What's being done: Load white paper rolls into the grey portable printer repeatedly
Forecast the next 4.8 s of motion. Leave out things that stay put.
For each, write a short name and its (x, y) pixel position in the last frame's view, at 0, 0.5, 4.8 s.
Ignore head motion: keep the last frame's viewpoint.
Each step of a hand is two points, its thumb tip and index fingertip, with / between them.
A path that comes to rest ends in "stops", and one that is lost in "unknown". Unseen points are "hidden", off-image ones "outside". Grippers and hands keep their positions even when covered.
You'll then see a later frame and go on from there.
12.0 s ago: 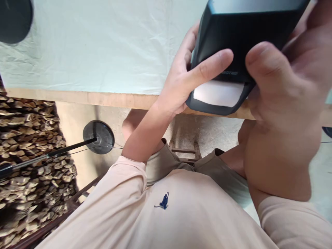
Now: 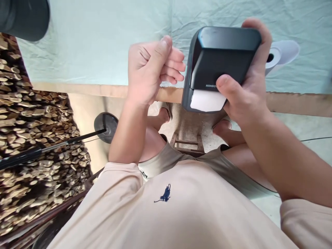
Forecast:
grey portable printer: (219, 68) (218, 67) (226, 69)
white paper roll: (207, 100) (205, 100) (224, 73)
left hand: (158, 33)/(183, 59) (167, 46)/(143, 7) (190, 50)/(216, 23)

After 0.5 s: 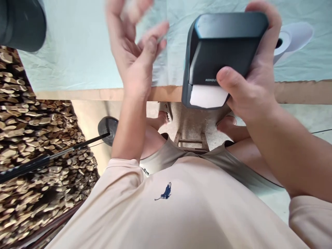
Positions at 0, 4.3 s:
grey portable printer: (220, 59) (230, 59)
white paper roll: (207, 96) (227, 65)
left hand: (163, 41)/(134, 0) (188, 42)/(216, 9)

